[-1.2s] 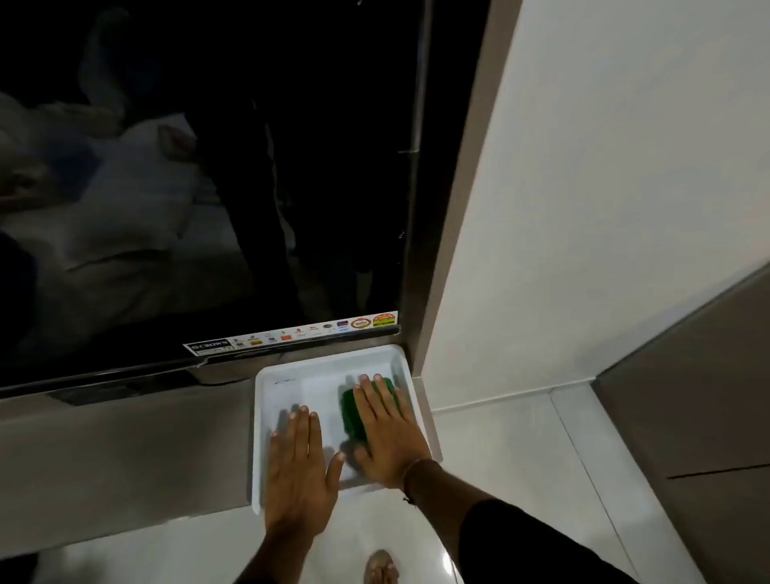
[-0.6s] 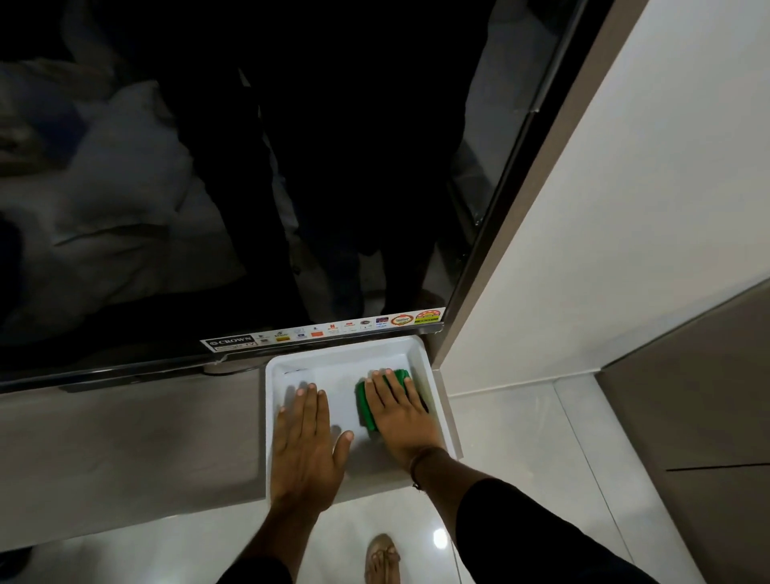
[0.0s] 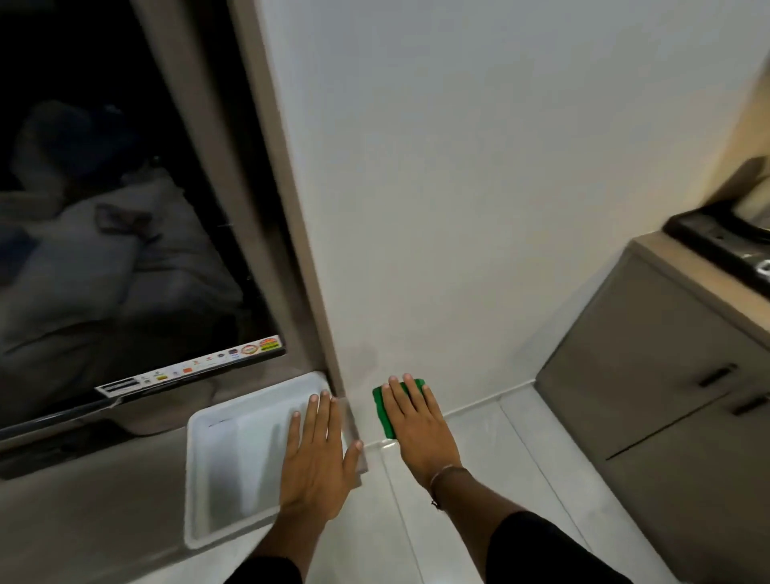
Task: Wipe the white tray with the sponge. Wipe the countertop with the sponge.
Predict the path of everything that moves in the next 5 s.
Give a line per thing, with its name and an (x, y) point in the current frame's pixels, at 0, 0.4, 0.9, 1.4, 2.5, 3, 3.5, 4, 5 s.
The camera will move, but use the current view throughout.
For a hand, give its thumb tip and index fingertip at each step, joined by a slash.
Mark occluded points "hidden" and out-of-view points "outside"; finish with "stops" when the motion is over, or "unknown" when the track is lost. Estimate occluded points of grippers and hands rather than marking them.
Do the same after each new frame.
green sponge: (399, 407) (652, 420) outside outside outside outside outside outside outside
left hand: (359, 436)/(333, 405) (615, 432)/(574, 376) outside outside outside stops
right hand: (411, 421)/(391, 380) (663, 445)/(655, 387) outside outside outside outside outside outside outside

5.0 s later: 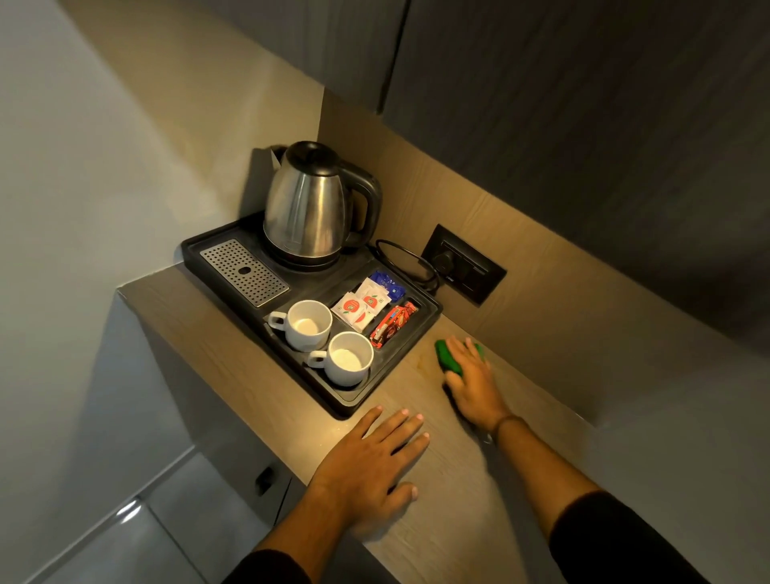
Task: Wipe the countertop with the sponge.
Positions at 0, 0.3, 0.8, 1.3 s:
green sponge: (458, 358) (463, 393) (501, 422) (508, 476)
right hand: (448, 374)/(449, 338) (464, 405)/(454, 365) (495, 440)/(495, 400) (486, 494)/(497, 447)

